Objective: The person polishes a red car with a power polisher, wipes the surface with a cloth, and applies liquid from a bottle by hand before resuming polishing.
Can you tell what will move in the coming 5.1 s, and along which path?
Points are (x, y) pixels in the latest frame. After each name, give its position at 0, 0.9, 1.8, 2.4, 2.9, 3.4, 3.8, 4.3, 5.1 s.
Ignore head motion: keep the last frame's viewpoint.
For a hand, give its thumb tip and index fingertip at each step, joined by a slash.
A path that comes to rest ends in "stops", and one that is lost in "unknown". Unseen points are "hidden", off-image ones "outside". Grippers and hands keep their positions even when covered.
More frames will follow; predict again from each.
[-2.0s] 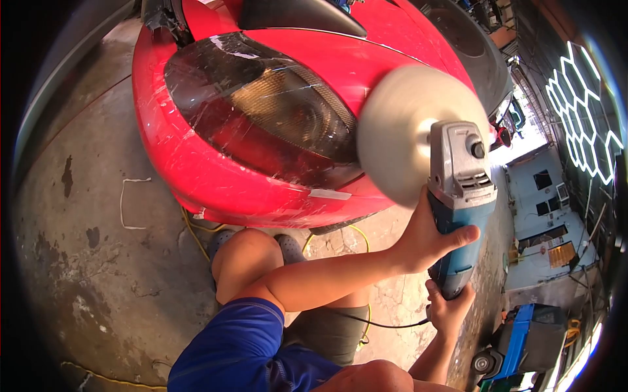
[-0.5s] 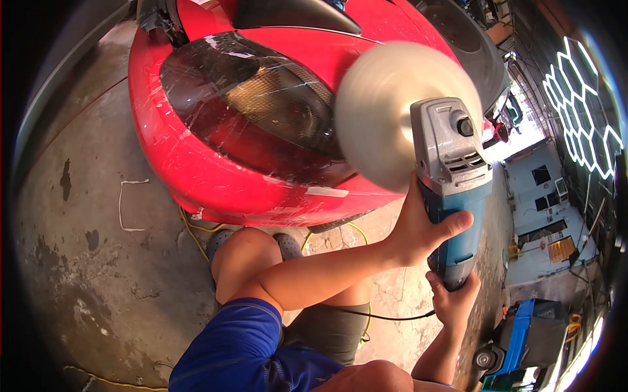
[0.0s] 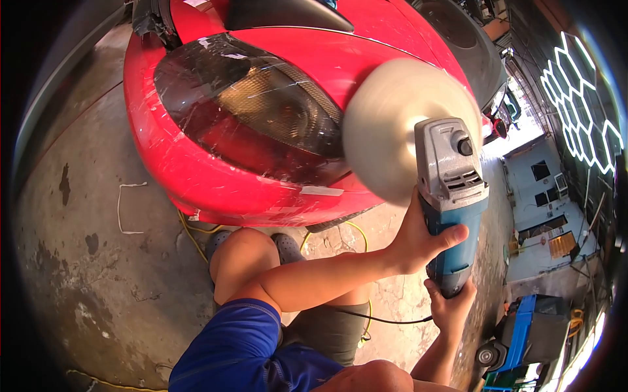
teal power polisher with wool pad: (451, 198) (450, 171) (454, 217) (410, 106) (458, 209) (421, 106) (446, 140) (455, 181) (454, 225)
left hand: (466, 232)/(445, 179) (461, 199)/(447, 141) (465, 240)/(452, 190) (432, 136)/(426, 103) (471, 232)/(455, 186) (445, 127)/(436, 101) (472, 167)/(450, 124) (473, 209)/(451, 165) (466, 243)/(452, 205)
right hand: (425, 279)/(442, 272) (411, 247)/(429, 238) (412, 283)/(426, 276) (394, 227)/(421, 213) (414, 284)/(425, 278) (399, 229)/(419, 220) (413, 253)/(428, 246) (420, 271)/(432, 268) (412, 291)/(421, 286)

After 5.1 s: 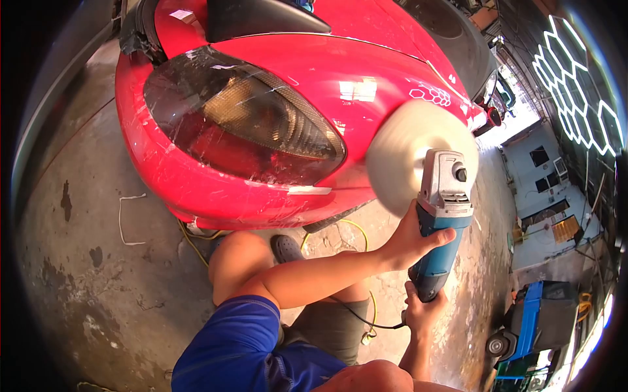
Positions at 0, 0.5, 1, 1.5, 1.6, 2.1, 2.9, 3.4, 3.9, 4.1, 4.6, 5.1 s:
teal power polisher with wool pad: (444, 216) (403, 130) (444, 190) (431, 164) (411, 142) (444, 180) (448, 223) (274, 364) (295, 292) (369, 241) (391, 228) (383, 241)
left hand: (454, 232)/(440, 196) (420, 150)/(415, 123) (455, 211)/(446, 176) (444, 186)/(426, 146) (427, 162)/(417, 130) (460, 204)/(450, 172) (463, 238)/(453, 214) outside/(304, 303) (311, 331)/(302, 270) (394, 267)/(371, 237) (426, 251)/(405, 225) (416, 257)/(402, 236)
right hand: (407, 284)/(416, 279) (387, 244)/(409, 232) (409, 276)/(421, 270) (407, 266)/(423, 257) (399, 256)/(418, 243) (413, 270)/(425, 265) (410, 288)/(414, 289) (322, 372)/(328, 337) (317, 366)/(299, 342) (346, 330)/(331, 321) (360, 304)/(352, 303) (352, 300)/(347, 298)

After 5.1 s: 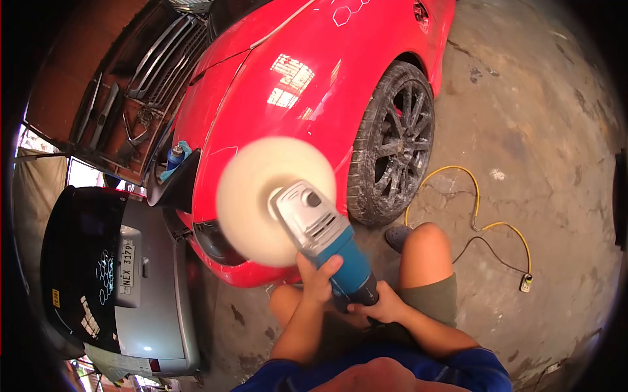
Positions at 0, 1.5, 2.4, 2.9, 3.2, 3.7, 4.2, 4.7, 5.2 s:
teal power polisher with wool pad: (329, 245) (319, 231) (300, 223) (262, 240) (248, 249) (198, 319) (219, 335) (222, 341) (222, 348)
blue polish bottle: (177, 157) (177, 157) (177, 157) (177, 157) (177, 157) (177, 157) (177, 157) (171, 155) (200, 272)
left hand: (341, 253)/(338, 230) (322, 245)/(337, 223) (298, 241)/(317, 223) (255, 257)/(275, 235) (238, 265)/(260, 244) (198, 330)/(207, 303) (219, 340)/(220, 325) (221, 346)/(224, 330) (222, 355)/(223, 337)
right hand: (350, 307)/(355, 304) (353, 312)/(359, 305) (325, 318)/(333, 314) (296, 327)/(306, 325) (284, 332)/(297, 327) (250, 333)/(244, 307) (186, 130)/(175, 120) (170, 149)/(169, 133) (180, 268)/(175, 242)

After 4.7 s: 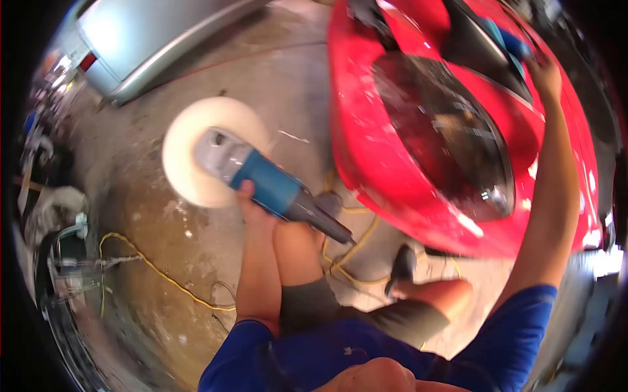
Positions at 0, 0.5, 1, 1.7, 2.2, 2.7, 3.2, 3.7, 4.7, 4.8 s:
teal power polisher with wool pad: (245, 171) (231, 179) (247, 179) (290, 175) (292, 172) (263, 165) (262, 168) (279, 171) (304, 175) (305, 176)
blue polish bottle: (514, 45) (532, 261) (392, 252) stops
light blue microfiber cloth: (498, 37) (498, 37) (498, 37) (498, 37) (500, 25) (565, 348) (473, 335) (553, 234) (523, 222) (518, 239)
left hand: (243, 183)/(262, 157) (226, 195)/(245, 162) (244, 196)/(268, 165) (295, 190)/(293, 161) (295, 184)/(283, 155) (261, 173)/(280, 161) (263, 177)/(276, 160) (273, 182)/(299, 165) (299, 187)/(319, 172) (299, 188)/(318, 171)
right hand: (526, 53)/(535, 50) (557, 271)/(570, 249) (395, 254)/(405, 248) (530, 153)/(531, 154) (518, 24)/(521, 33) (574, 349)/(577, 347) (491, 334)/(490, 327) (535, 220)/(557, 222) (489, 224)/(521, 209) (488, 236)/(517, 227)

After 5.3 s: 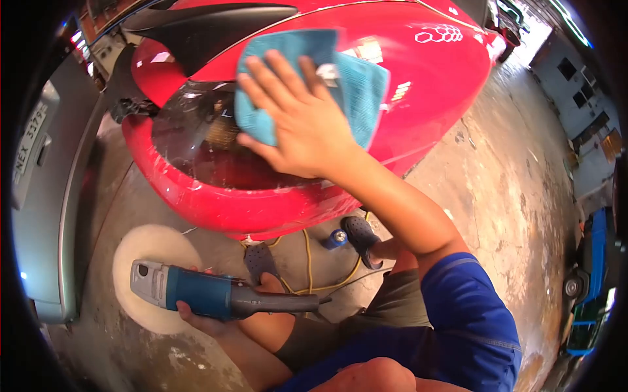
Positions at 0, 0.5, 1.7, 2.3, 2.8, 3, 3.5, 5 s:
teal power polisher with wool pad: (173, 288) (178, 286) (181, 278) (182, 280) (176, 279) (176, 278) (179, 276) (175, 296)
light blue microfiber cloth: (312, 90) (414, 122) (398, 93) (428, 142) (304, 109) (333, 113) (455, 136) (518, 98)
left hand: (175, 303)/(183, 270) (179, 302)/(189, 268) (182, 294)/(196, 261) (182, 296)/(193, 262) (176, 294)/(189, 262) (177, 291)/(189, 260) (179, 289)/(194, 261) (174, 311)/(184, 277)
right hand: (250, 140)/(252, 76) (383, 139)/(408, 100) (345, 114)/(367, 63) (437, 127)/(430, 118) (232, 151)/(249, 84) (272, 176)/(271, 105) (449, 121)/(460, 113) (531, 101)/(512, 79)

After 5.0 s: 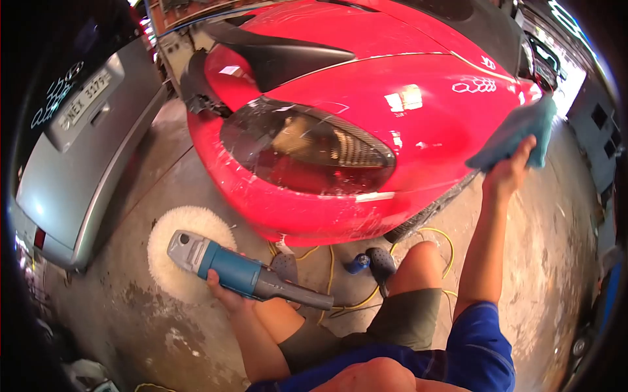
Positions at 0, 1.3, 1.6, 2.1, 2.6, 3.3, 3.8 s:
blue polish bottle: (358, 263) (358, 263) (358, 263) (351, 263) (356, 262) (461, 229) (496, 244)
light blue microfiber cloth: (518, 135) (428, 308) (452, 307) stops
right hand: (527, 136)/(515, 120) (426, 274)/(439, 254) (382, 278)/(383, 261) (358, 272)/(355, 257) (358, 269)/(365, 243) (451, 257)/(469, 209) (499, 258)/(493, 225)

